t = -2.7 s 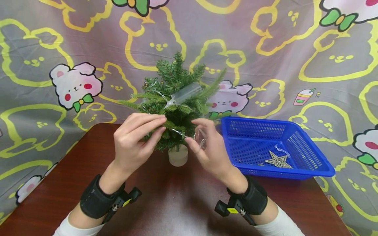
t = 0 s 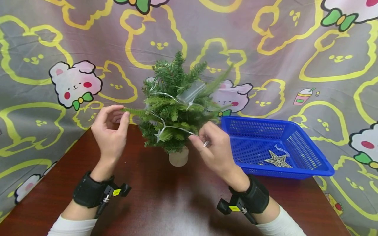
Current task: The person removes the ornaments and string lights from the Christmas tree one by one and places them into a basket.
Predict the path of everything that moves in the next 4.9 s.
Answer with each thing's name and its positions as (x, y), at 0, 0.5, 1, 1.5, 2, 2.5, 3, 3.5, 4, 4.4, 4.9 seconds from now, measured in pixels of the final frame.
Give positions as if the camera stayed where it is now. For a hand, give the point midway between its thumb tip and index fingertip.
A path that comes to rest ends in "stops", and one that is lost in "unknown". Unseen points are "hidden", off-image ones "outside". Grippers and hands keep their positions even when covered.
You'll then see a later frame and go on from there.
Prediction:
star string lights with battery box: (176, 127) (176, 127) (181, 127) (183, 125) (183, 126) (184, 125) (184, 125) (186, 124) (187, 123) (188, 123) (182, 128)
left hand: (124, 109) (127, 117) (134, 125) (141, 132) (142, 133) (148, 137) (155, 141) (160, 143) (163, 145) stops
right hand: (196, 139) (198, 131) (203, 131) (208, 129) (204, 131) (216, 135) (208, 143) (206, 142) (201, 139) (203, 135) (198, 136)

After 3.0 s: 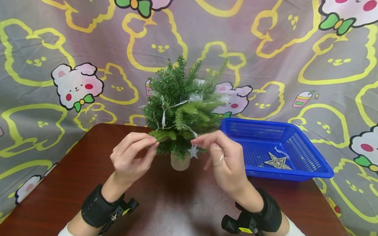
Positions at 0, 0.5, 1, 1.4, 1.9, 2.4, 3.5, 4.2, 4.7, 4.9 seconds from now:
star string lights with battery box: (185, 127) (186, 126) (188, 124) (188, 124) (182, 130) (183, 133) (182, 134) (183, 134) (187, 130) (191, 130)
left hand: (156, 142) (161, 145) (164, 146) (166, 147) (166, 147) (161, 143) (138, 101) (153, 108) (161, 116) (166, 119)
right hand: (208, 144) (207, 144) (201, 140) (203, 136) (199, 138) (198, 133) (193, 135) (194, 138) (200, 133) (205, 134)

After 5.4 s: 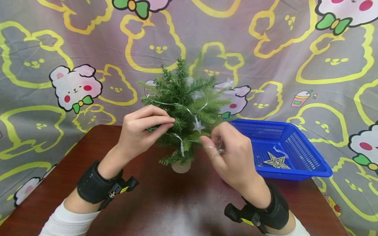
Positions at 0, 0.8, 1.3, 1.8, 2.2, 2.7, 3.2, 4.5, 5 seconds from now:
star string lights with battery box: (190, 134) (192, 148) (183, 150) (176, 146) (175, 145) (175, 145) (176, 143) (180, 142) (181, 142)
left hand: (172, 123) (181, 123) (174, 119) (151, 104) (137, 95) (133, 94) (131, 95) (130, 102) (132, 105)
right hand: (209, 141) (207, 153) (194, 147) (187, 153) (185, 155) (187, 155) (190, 154) (200, 147) (198, 144)

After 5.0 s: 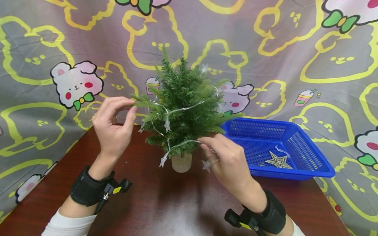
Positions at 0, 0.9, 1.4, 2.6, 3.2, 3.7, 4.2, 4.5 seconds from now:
left hand: (134, 103) (137, 107) (138, 108) (140, 110) (140, 110) (143, 113) (148, 118) (153, 120)
right hand: (200, 144) (202, 153) (185, 149) (189, 163) (192, 161) (190, 162) (196, 162) (199, 152)

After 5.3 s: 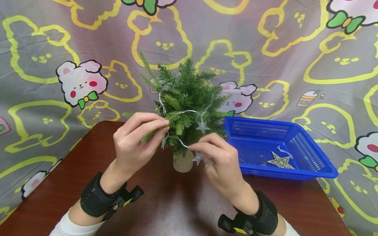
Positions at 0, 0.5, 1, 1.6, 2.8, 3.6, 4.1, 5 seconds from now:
star string lights with battery box: (184, 144) (182, 142) (181, 138) (179, 137) (181, 137) (181, 133) stops
left hand: (168, 124) (169, 125) (165, 120) (136, 111) (152, 130) (166, 137) (155, 121) (133, 76)
right hand: (196, 146) (187, 153) (187, 149) (182, 143) (192, 143) (192, 142) (185, 148) (187, 146)

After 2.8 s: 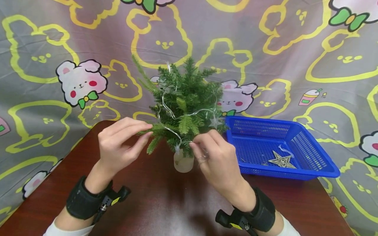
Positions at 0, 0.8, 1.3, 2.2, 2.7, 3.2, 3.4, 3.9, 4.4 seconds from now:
star string lights with battery box: (181, 138) (181, 134) (180, 133) (178, 133) (178, 133) (182, 131) (184, 132) (187, 130) (188, 128)
left hand: (151, 130) (166, 138) (154, 122) (132, 76) (139, 78) (137, 86) (139, 87) (144, 95) (150, 102)
right hand: (192, 144) (192, 143) (185, 149) (187, 146) (188, 145) (195, 138) (197, 139) (202, 136) (208, 134)

